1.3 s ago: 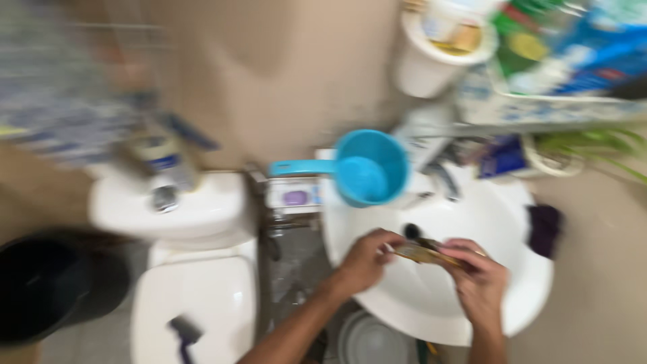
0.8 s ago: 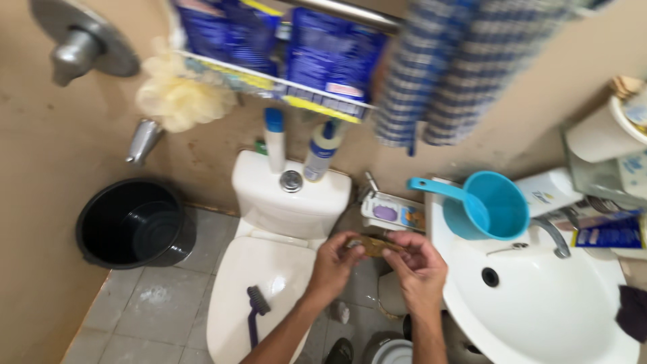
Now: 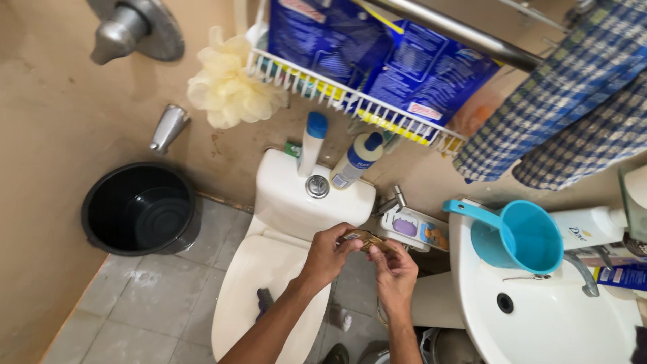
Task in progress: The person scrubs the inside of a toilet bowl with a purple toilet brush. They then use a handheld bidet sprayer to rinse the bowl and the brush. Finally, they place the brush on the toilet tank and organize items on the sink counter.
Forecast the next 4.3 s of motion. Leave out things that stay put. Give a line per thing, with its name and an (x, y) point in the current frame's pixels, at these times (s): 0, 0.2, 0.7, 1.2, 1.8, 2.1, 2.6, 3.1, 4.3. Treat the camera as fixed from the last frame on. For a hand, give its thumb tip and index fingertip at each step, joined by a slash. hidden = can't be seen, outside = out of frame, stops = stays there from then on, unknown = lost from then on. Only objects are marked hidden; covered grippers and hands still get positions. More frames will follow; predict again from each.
small gold sachet: (368, 241) (379, 231) (375, 185) (370, 185) (368, 182) stops
left hand: (361, 243)/(360, 234) (364, 244)/(357, 220) (314, 292)/(315, 277) (294, 296)/(296, 282) (293, 294)/(295, 281) (287, 299)/(288, 285) (290, 285)/(290, 269) (327, 291)/(333, 277) (427, 360)/outside
right hand: (372, 249)/(376, 240) (383, 238)/(384, 234) (378, 192)/(379, 192) (366, 189)/(370, 184) (368, 188)/(367, 189) (367, 186)/(366, 189) (372, 196)/(381, 192) (351, 348)/(358, 334) outside

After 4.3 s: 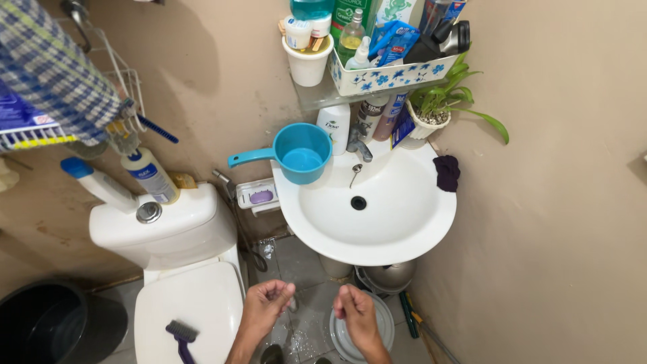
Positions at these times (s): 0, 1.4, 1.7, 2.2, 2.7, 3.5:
left hand: (292, 286)/(292, 294) (370, 187)/(375, 189) (363, 193)/(368, 192) (368, 187)/(374, 192) (381, 196)/(379, 192) (371, 202)/(365, 185)
right hand: (343, 289)/(339, 307) (375, 152)/(371, 153) (364, 198)/(362, 196) (374, 197)/(369, 194) (380, 153)/(377, 136) (386, 208)/(391, 195)

